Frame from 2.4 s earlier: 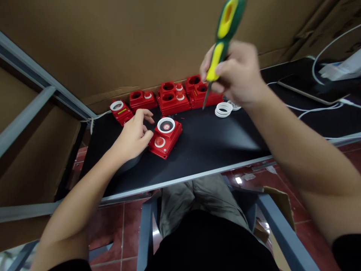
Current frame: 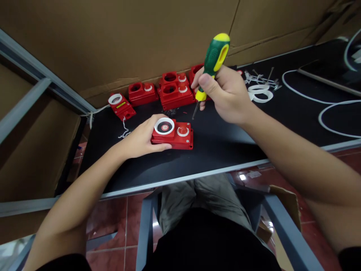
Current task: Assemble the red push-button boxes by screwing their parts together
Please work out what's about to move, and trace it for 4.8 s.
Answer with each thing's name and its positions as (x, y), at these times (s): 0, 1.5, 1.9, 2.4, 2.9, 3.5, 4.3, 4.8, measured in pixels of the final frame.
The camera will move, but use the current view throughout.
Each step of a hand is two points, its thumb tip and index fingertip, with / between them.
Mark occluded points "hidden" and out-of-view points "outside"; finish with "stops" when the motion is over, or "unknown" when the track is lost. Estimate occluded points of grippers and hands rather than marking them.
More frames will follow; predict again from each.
green and yellow screwdriver: (209, 75) (203, 85) (199, 85) (197, 86) (189, 86) (192, 84) (195, 85) (185, 86)
right hand: (192, 73)/(193, 87) (182, 113)/(184, 100) (179, 119)/(187, 100) (177, 118)/(187, 102) (179, 116)/(183, 98) (174, 113)/(180, 100) (175, 116)/(184, 99) (177, 115)/(178, 97)

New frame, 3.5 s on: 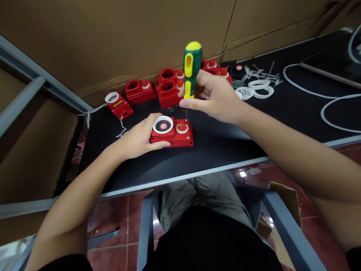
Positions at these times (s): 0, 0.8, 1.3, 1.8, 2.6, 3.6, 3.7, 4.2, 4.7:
green and yellow screwdriver: (190, 81) (193, 82) (183, 83) (185, 82) (189, 82) (191, 82) (191, 83) (187, 83) (191, 80)

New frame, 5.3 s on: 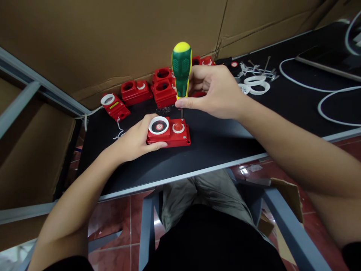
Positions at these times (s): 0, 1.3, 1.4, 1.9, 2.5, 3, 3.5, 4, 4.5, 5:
right hand: (169, 112)/(176, 94) (170, 114)/(175, 96) (171, 114)/(175, 95) (170, 115)/(171, 97) (170, 113)/(183, 99) (171, 115)/(179, 96) (172, 110)/(175, 103) (170, 113)/(176, 97) (174, 112)/(177, 97) (171, 107)/(181, 102)

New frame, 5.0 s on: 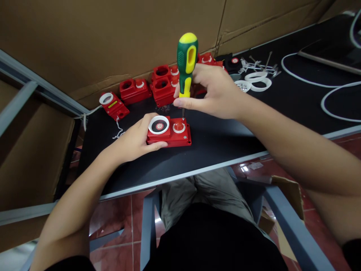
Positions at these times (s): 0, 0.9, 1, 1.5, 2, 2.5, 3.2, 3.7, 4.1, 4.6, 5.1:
green and yellow screwdriver: (186, 75) (178, 78) (179, 77) (184, 77) (180, 81) (186, 75) (190, 79) (177, 80) (178, 76) (193, 73) (185, 75)
right hand: (170, 106)/(180, 100) (173, 115)/(179, 95) (173, 114)/(178, 97) (170, 112)/(178, 99) (173, 118)/(177, 93) (173, 115)/(173, 100) (169, 115)/(175, 96) (173, 116)/(175, 92) (171, 115)/(171, 95) (170, 103)/(171, 86) (169, 111)/(175, 85)

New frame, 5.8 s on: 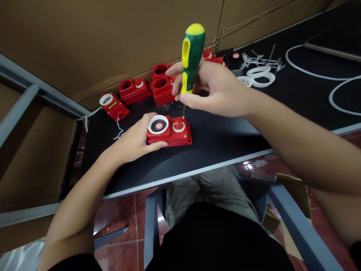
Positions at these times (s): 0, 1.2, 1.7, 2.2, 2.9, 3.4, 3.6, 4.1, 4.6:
green and yellow screwdriver: (190, 71) (199, 71) (185, 68) (191, 68) (197, 68) (205, 53) (199, 63) (196, 68) (197, 66)
right hand: (174, 107)/(170, 87) (180, 112)/(165, 75) (181, 111)/(173, 80) (177, 96)/(175, 80) (184, 95)/(180, 74) (171, 65)/(191, 67) (166, 70)/(186, 76) (164, 80)/(185, 83) (164, 79)/(185, 82)

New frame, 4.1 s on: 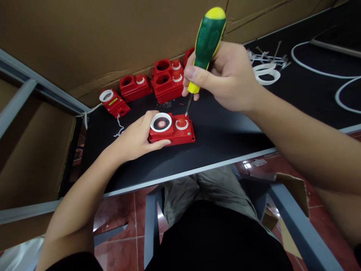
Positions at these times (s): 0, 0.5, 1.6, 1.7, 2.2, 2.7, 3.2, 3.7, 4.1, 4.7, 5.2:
green and yellow screwdriver: (201, 62) (203, 59) (201, 61) (201, 61) (206, 56) (213, 48) (241, 14) (281, 4) (263, 13) (239, 33) (212, 76)
small silver screw: (186, 114) (187, 114) (186, 114) (186, 114) (187, 112) (188, 110) (207, 86) (249, 71) hidden hidden hidden
right hand: (168, 74)/(188, 79) (169, 72)/(189, 77) (173, 81)/(188, 77) (172, 81)/(188, 76) (174, 75)/(191, 74) (181, 60)/(197, 68) (217, 11)/(228, 15) outside (239, 21)/(255, 21) (219, 6)/(221, 46) (184, 68)/(195, 102)

